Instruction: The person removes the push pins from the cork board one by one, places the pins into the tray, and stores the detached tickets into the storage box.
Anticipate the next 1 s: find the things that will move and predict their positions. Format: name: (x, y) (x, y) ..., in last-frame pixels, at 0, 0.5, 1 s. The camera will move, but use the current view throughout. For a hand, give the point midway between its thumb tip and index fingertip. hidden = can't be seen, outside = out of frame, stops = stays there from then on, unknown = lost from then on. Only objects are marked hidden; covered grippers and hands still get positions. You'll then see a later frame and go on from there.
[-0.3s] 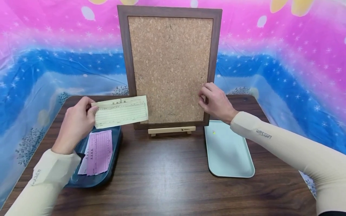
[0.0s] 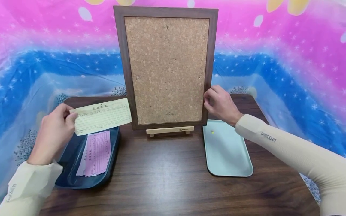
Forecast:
pale yellow paper ticket: (102, 116) (85, 133) (92, 145)
left hand: (77, 113) (63, 129) (76, 144)
right hand: (201, 100) (210, 114) (209, 128)

